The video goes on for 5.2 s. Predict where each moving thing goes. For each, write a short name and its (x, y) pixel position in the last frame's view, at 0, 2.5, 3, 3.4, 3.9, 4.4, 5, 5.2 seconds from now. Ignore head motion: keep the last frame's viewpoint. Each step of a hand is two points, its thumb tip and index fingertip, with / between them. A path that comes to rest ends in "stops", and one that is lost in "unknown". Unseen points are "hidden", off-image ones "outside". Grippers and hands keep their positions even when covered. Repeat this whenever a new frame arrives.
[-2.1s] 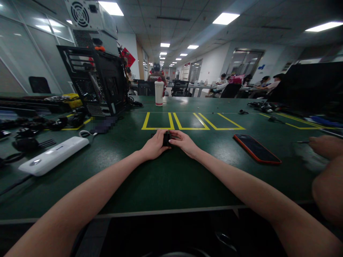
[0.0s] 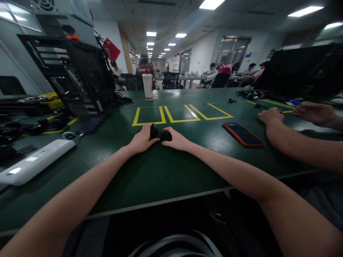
black screw cap: (167, 136) (198, 146) (165, 131) (162, 131) stops
right hand: (163, 142)/(163, 130) (194, 149)/(191, 145) (164, 133)/(160, 130) (163, 135)/(161, 127) stops

